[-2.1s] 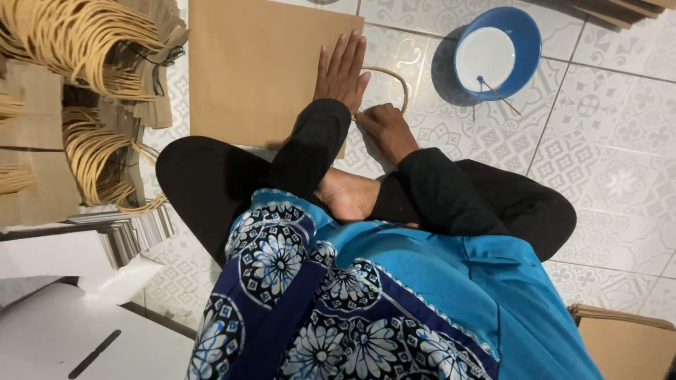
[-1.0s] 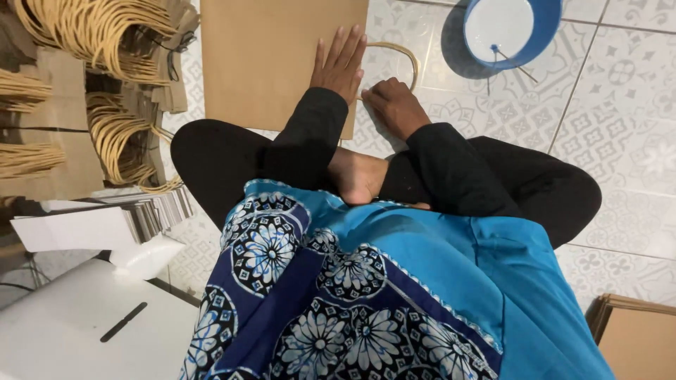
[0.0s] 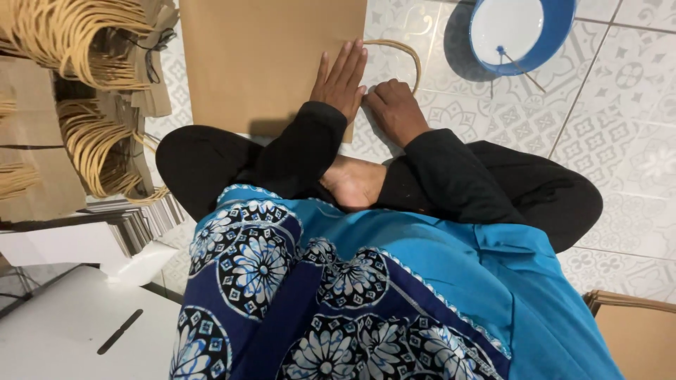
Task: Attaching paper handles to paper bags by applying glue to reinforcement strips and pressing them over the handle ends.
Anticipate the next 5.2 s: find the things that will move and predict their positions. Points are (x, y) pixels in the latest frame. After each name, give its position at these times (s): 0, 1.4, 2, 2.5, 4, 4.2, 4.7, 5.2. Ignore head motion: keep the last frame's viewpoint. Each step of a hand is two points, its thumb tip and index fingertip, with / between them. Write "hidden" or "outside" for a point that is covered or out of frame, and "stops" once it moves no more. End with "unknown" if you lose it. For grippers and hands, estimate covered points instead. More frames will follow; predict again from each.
brown paper bag with handles: (272, 58) (272, 58) (295, 60) (298, 55) (286, 68) (285, 63) (288, 58) (293, 53)
left hand: (363, 87)/(362, 50) (376, 46)/(371, 8) (374, 78)/(348, 37) (350, 95)/(353, 69) (353, 101)/(353, 76) (359, 97)/(352, 70) (356, 98)/(353, 76) (359, 95)/(361, 74)
right hand: (370, 105)/(365, 98) (408, 62)/(408, 50) (427, 50)/(430, 31) (438, 33)/(426, 23) (375, 126)/(362, 111) (376, 124)/(369, 114) (366, 71)/(363, 52) (411, 70)/(403, 49)

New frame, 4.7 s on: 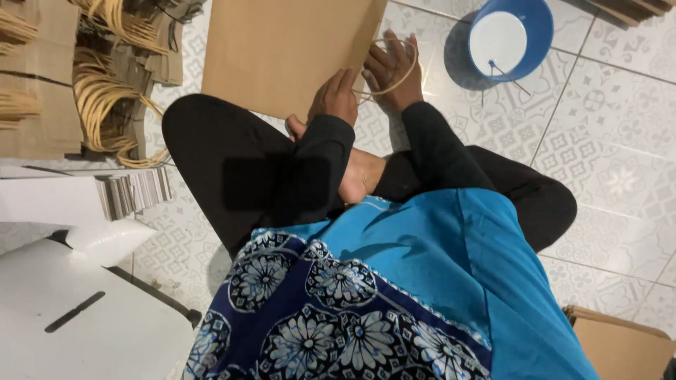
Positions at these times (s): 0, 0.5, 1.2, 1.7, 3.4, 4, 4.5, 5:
brown paper bag with handles: (290, 47) (295, 44) (287, 48) (302, 38) outside outside outside outside
left hand: (349, 93)/(349, 72) (352, 91)/(356, 71) (386, 61)/(379, 28) (387, 41)/(383, 13) unknown
right hand: (362, 68)/(360, 51) (401, 76)/(396, 56) (421, 78)/(420, 66) (407, 44)/(406, 24) outside unknown

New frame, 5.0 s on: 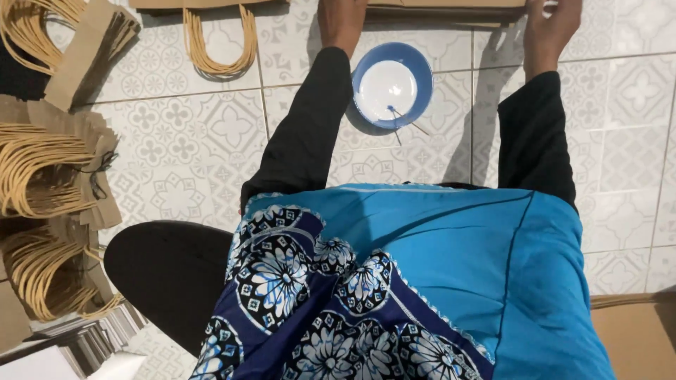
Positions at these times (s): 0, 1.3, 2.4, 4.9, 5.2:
brown paper bag without handles: (449, 3) (256, 147) (296, 122) (288, 121) (288, 121)
left hand: (366, 12)/(354, 6) (173, 192)/(172, 189) (223, 168)/(222, 163) unknown
right hand: outside (355, 192)/(367, 180) (350, 195)/(351, 180) unknown

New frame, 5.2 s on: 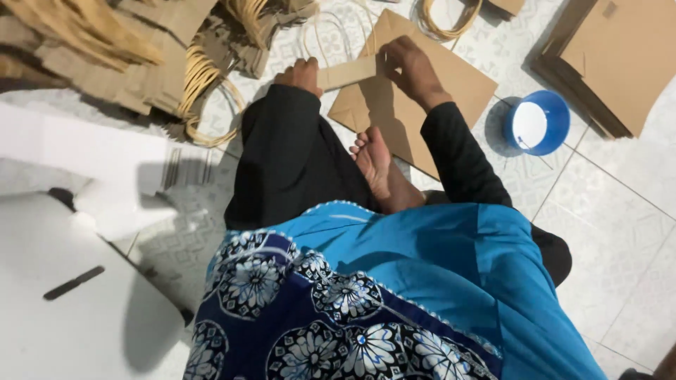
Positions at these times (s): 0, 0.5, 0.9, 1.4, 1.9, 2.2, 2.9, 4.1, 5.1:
twisted paper handle with reinforcement strip: (349, 73) (363, 82) (449, 158) (463, 163) (457, 162) (457, 160) (465, 165) (466, 168) (465, 172)
twisted paper handle with reinforcement strip: (346, 76) (361, 82) (350, 111) stops
blue-tipped glue applicator stick: (537, 147) (537, 147) (528, 154) (517, 162) (501, 165) (500, 166) (512, 160) (437, 161) (491, 141)
left hand: (316, 86)/(313, 62) (333, 96)/(327, 76) (424, 162)/(431, 156) (441, 174)/(453, 165) (438, 175)/(446, 166) (436, 175)/(445, 165) (442, 180)/(452, 169) (442, 179)/(452, 161) (441, 179)/(451, 162)
right hand: (390, 68)/(382, 52) (404, 88)/(400, 66) (499, 151)/(495, 128) (559, 192)/(563, 182) (558, 188)/(556, 187) (557, 188)/(553, 189) (565, 190)/(565, 188) (512, 200)/(514, 196) (561, 190)/(563, 186)

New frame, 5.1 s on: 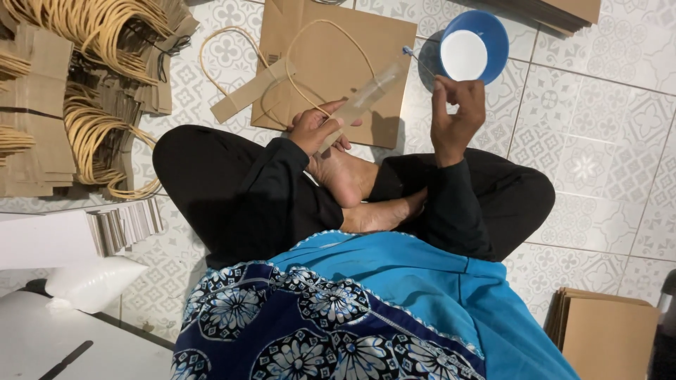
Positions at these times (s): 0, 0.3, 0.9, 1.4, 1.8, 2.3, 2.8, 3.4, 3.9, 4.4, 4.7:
twisted paper handle with reinforcement strip: (361, 103) (360, 100) (357, 98) (359, 97) (358, 95) (349, 87) stops
blue-tipped glue applicator stick: (424, 65) (381, 104) (396, 93) (418, 73) (379, 104) (355, 114) (358, 106) (358, 102) (360, 102) (359, 112) (361, 113)
left hand: (339, 120)/(346, 99) (339, 119)/(344, 97) (338, 117)/(344, 95) (337, 118)/(344, 97) (332, 108)/(344, 98) (320, 89)/(341, 89) (321, 88)/(340, 89) (322, 84)/(345, 93) (320, 86)/(345, 95) (324, 91)/(343, 88) (326, 92)/(341, 87)
right hand: (438, 82)/(437, 77) (404, 109)/(402, 106) (415, 105)/(411, 102) (437, 88)/(432, 84) (400, 113)/(399, 110) (372, 120)/(369, 119) (376, 113)/(373, 109) (379, 105)/(376, 102) (381, 107)/(378, 104) (380, 116)/(376, 113) (382, 117)/(379, 114)

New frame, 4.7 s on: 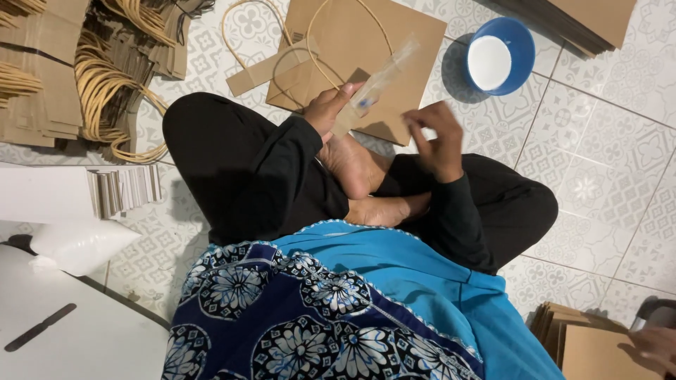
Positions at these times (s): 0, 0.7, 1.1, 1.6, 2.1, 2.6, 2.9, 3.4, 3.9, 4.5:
twisted paper handle with reinforcement strip: (375, 87) (373, 84) (371, 84) (372, 79) (374, 80) (372, 78) (369, 72) (365, 73) (363, 67) (362, 66)
blue-tipped glue applicator stick: (387, 110) (368, 128) (401, 95) (367, 127) (375, 117) (399, 94) (377, 107) (368, 115) (357, 127) (349, 128)
left hand: (352, 84)/(366, 81) (348, 83)/(362, 81) (348, 83)/(364, 81) (346, 81)/(361, 79) (349, 80)/(364, 81) (346, 79)/(364, 77) (341, 76)/(358, 75) (337, 76)/(357, 72) (334, 75)/(355, 69) (332, 73)/(353, 70)
right hand: (407, 117)/(405, 114) (387, 134)/(384, 130) (418, 109)/(414, 105) (383, 135)/(382, 131) (393, 121)/(392, 120) (415, 108)/(413, 105) (391, 122)/(389, 115) (386, 128)/(384, 123) (380, 137)/(376, 128) (368, 136)/(365, 130)

